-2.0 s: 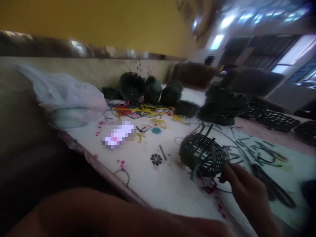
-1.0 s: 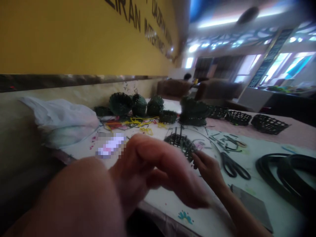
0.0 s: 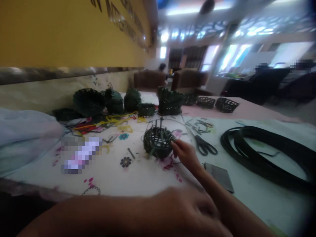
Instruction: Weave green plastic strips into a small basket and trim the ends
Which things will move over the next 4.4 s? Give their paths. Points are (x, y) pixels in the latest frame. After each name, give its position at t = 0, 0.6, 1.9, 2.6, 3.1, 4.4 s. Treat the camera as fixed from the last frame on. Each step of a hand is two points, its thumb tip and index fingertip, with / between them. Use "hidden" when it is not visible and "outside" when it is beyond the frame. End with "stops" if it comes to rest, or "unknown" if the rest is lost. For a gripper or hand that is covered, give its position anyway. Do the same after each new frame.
right hand: (172, 143)/(175, 151) (169, 147)/(163, 141) (170, 144)/(166, 139) (176, 139)/(174, 138) (181, 136)/(179, 137) (181, 137)/(179, 131)

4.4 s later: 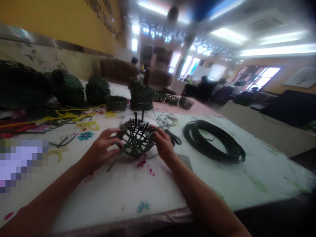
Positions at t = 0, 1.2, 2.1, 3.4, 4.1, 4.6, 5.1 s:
unfinished green woven basket: (136, 138) (132, 140) (126, 138) (121, 147) (126, 142) (130, 141) (145, 162)
left hand: (121, 148)/(122, 148) (115, 137)/(115, 130) (111, 140)/(117, 124) unknown
right hand: (154, 132)/(152, 126) (153, 133)/(150, 128) (143, 143)/(144, 142) (148, 141)/(140, 127) (146, 139)/(143, 128) (149, 135)/(145, 128) (152, 138)/(144, 142)

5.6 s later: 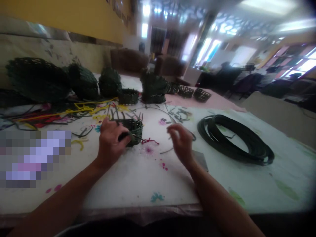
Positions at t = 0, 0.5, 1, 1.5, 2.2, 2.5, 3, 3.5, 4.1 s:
unfinished green woven basket: (128, 132) (139, 136) (144, 137) (142, 137) (141, 138) (141, 139) (140, 140) (140, 140) (136, 138)
left hand: (132, 133)/(129, 136) (144, 147)/(143, 141) (148, 153)/(148, 154) (146, 147)/(148, 148) (144, 143)/(145, 143) (143, 142)/(144, 141) (143, 140)/(143, 140) (146, 147)/(147, 147) (135, 136)/(135, 136)
right hand: (169, 128)/(167, 131) (150, 142)/(150, 147) (149, 145)/(147, 147) (153, 143)/(159, 146) (157, 142)/(160, 144) (156, 143)/(160, 145) (155, 143)/(160, 145) (151, 142)/(150, 143) (156, 141)/(149, 135)

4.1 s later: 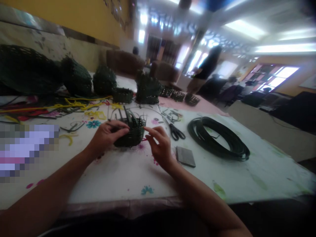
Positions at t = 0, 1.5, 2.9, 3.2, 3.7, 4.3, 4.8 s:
unfinished green woven basket: (129, 132) (136, 132) (132, 135) (130, 134) (127, 134) (136, 130) (138, 126)
left hand: (129, 130)/(128, 130) (128, 130)/(128, 116) (134, 135)/(132, 138) (129, 130)/(128, 133) (130, 130)/(129, 131) (131, 135)/(130, 133) (132, 137)/(132, 134)
right hand: (148, 136)/(142, 129) (152, 130)/(152, 132) (143, 144)/(137, 143) (141, 140)/(132, 136) (136, 142)/(128, 137) (140, 138)/(146, 119) (140, 141)/(149, 118)

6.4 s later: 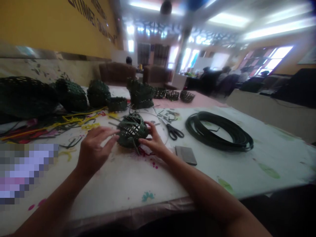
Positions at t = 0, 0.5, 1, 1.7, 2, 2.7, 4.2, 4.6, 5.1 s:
left hand: (118, 135)/(119, 132) (127, 125)/(124, 121) (123, 121)/(122, 117) (121, 120)/(128, 119) (123, 127)/(125, 125) (139, 138)/(136, 137) (133, 138)/(132, 138) (135, 137)/(133, 138) (134, 138)/(131, 140)

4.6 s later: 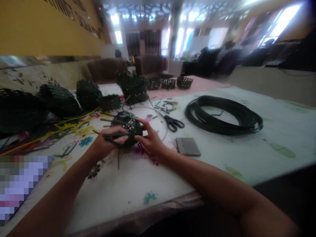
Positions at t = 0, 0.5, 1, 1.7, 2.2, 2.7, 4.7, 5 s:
unfinished green woven basket: (126, 129) (125, 130) (126, 130) (122, 134) (124, 134) (124, 134) (124, 139) (125, 139)
left hand: (127, 136)/(126, 137) (126, 138)/(124, 140) (124, 142)/(123, 140) (119, 148)/(122, 142) (124, 143)/(123, 141) (125, 142)/(125, 141) unknown
right hand: (135, 138)/(135, 120) (134, 138)/(135, 121) (134, 138)/(135, 121) (131, 141)/(133, 123) (132, 141)/(134, 124) (135, 137)/(134, 124) (137, 136)/(138, 136) (136, 136)/(139, 136)

